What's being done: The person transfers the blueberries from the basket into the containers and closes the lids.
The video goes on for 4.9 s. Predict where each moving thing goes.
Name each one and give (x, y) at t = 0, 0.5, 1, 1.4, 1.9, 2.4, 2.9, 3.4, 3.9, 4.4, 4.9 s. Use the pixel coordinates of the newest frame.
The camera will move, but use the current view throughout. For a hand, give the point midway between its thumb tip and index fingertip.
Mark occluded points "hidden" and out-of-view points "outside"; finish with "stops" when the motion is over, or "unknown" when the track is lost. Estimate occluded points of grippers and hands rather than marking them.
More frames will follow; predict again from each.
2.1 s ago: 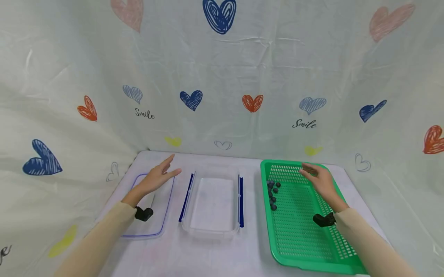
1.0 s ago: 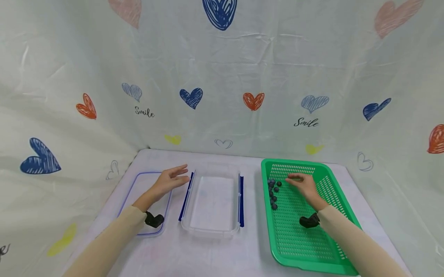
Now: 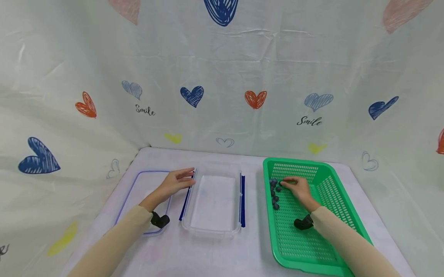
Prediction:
blueberry: (280, 183) (281, 183) (281, 183) (287, 180) (289, 174) (289, 169) (287, 166) (276, 164) (264, 161) (248, 160) (236, 163)
right hand: (281, 182) (281, 183) (282, 182) (287, 179) (290, 174) (291, 169) (289, 166) (277, 165) (263, 162) (248, 161) (235, 164)

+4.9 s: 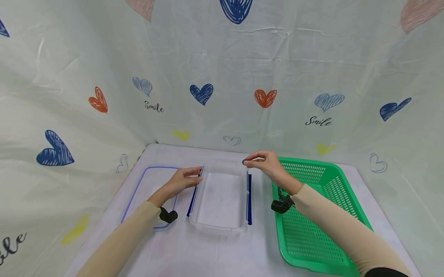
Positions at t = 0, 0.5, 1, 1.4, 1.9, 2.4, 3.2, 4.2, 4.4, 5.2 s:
blueberry: (244, 162) (239, 167) (200, 214) stops
right hand: (244, 162) (237, 167) (238, 166) (248, 162) (262, 162) (274, 165) (284, 174) (285, 185) (283, 188) (283, 189)

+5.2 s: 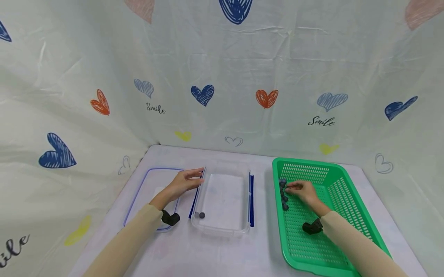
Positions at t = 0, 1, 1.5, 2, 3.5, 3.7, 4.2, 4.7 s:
blueberry: (287, 189) (292, 174) (290, 168) (278, 158) (242, 160) (239, 164) (214, 175) (214, 175)
right hand: (286, 190) (293, 173) (291, 166) (279, 158) (241, 160) (240, 161) (248, 158) (261, 156)

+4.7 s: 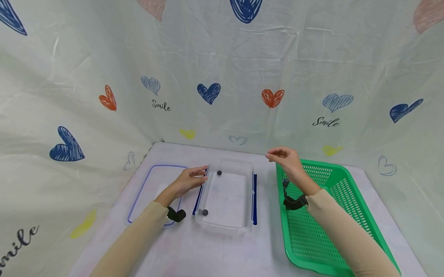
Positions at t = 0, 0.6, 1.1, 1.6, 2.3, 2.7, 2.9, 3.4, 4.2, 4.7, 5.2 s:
blueberry: (288, 207) (288, 207) (288, 207) (288, 207) (288, 207) (288, 207) (288, 207) (288, 205) (289, 204) (291, 199) (293, 190)
right hand: (266, 155) (286, 160) (290, 173) (291, 187) (289, 201) (288, 204) (288, 205) (288, 207) (289, 207) (291, 201) (294, 191)

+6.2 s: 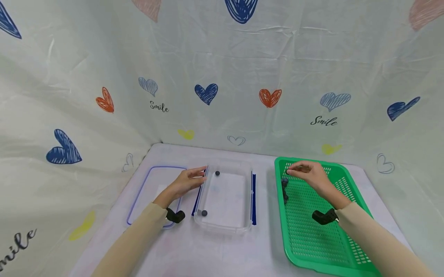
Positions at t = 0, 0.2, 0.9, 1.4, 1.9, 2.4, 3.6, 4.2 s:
blueberry: (287, 171) (284, 169) (263, 162) (252, 162) (242, 163) (212, 184) stops
right hand: (288, 172) (284, 169) (263, 163) (253, 162) (243, 164) (251, 159) (288, 178) (289, 189)

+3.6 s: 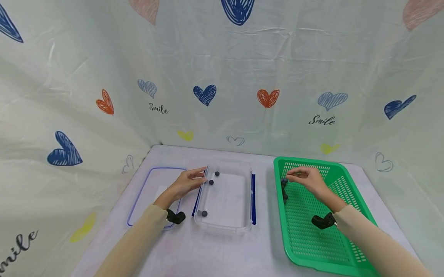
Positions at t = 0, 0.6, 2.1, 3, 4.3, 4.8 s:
blueberry: (286, 197) (286, 197) (285, 196) (288, 190) (289, 167) (283, 161)
right hand: (287, 177) (288, 188) (285, 197) (289, 191) (291, 167) (284, 162)

